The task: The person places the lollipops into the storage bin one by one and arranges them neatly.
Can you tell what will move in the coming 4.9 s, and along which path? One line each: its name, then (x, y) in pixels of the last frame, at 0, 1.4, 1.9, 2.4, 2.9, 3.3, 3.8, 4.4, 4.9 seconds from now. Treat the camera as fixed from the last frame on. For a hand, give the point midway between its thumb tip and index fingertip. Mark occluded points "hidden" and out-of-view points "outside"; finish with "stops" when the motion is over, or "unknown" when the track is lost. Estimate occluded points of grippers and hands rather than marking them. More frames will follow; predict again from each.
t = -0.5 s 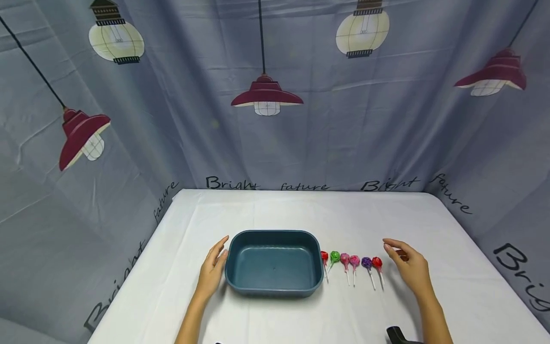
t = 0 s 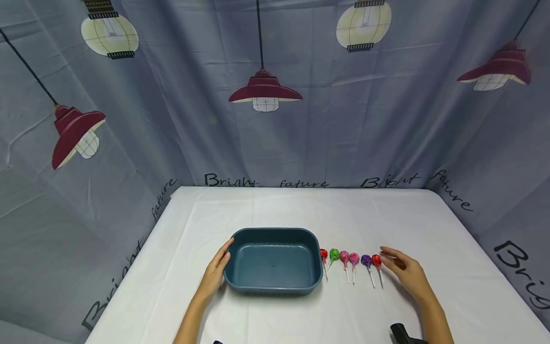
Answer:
red lollipop: (377, 264) (382, 266) (372, 254) (340, 235) (292, 225) (266, 235) (250, 250) (247, 256) (243, 255)
right hand: (389, 253) (387, 259) (376, 249) (345, 230) (298, 221) (272, 231) (255, 247) (253, 253) (250, 252)

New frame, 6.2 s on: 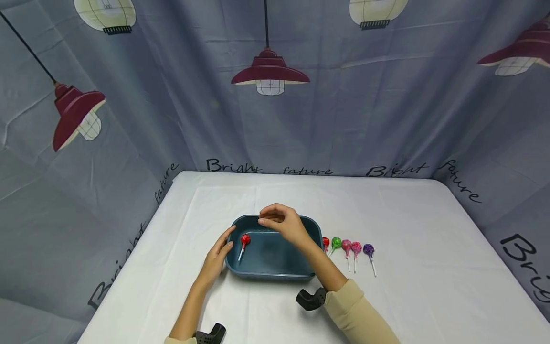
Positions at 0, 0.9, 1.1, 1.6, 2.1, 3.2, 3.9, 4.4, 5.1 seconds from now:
purple lollipop: (370, 253) (370, 253) (370, 253) (370, 253) (369, 252) (349, 235) (287, 224) (259, 230) (253, 239)
right hand: (267, 218) (376, 213) (385, 220) (375, 244) (373, 248) (355, 233) (293, 222) (265, 228) (259, 237)

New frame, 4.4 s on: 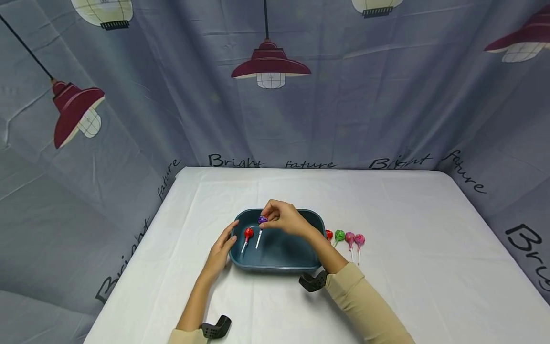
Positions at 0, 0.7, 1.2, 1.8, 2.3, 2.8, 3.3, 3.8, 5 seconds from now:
purple lollipop: (262, 225) (256, 234) stops
right hand: (268, 223) (262, 231) (261, 234) (264, 232) (290, 221) (336, 212) (360, 224) (363, 236) (361, 231)

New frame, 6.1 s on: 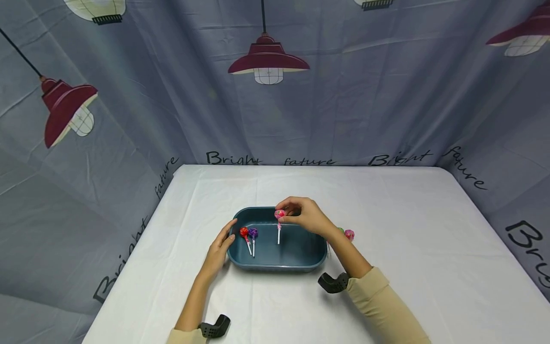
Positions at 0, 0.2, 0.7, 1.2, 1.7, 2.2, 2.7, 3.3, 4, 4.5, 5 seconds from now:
pink lollipop: (280, 219) (270, 222) (262, 232) stops
right hand: (285, 215) (275, 218) (267, 228) (266, 231) (266, 232) (267, 230) (280, 226) (339, 204) (362, 220) (358, 229) (354, 233)

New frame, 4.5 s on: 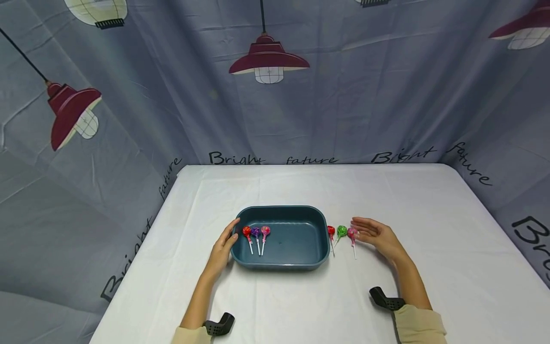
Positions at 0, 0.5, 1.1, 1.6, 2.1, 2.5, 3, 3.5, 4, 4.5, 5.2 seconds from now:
pink lollipop: (352, 237) (353, 237) (355, 236) (350, 222) (321, 212) (291, 217) (276, 226) (277, 233) stops
right hand: (360, 227) (356, 231) (360, 231) (356, 217) (328, 208) (296, 212) (281, 220) (281, 228) (281, 232) (280, 231) (289, 226)

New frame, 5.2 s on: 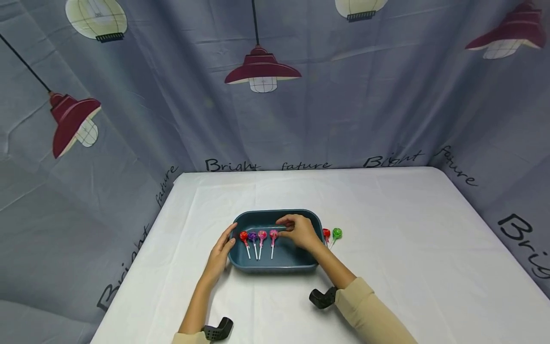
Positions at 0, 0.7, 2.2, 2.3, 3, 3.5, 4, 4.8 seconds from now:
green lollipop: (336, 236) (336, 236) (336, 234) (337, 233) (336, 220) (310, 214) (292, 221) (279, 229)
right hand: (285, 228) (342, 217) (343, 230) (345, 228) (342, 216) (316, 210) (298, 216) (284, 224)

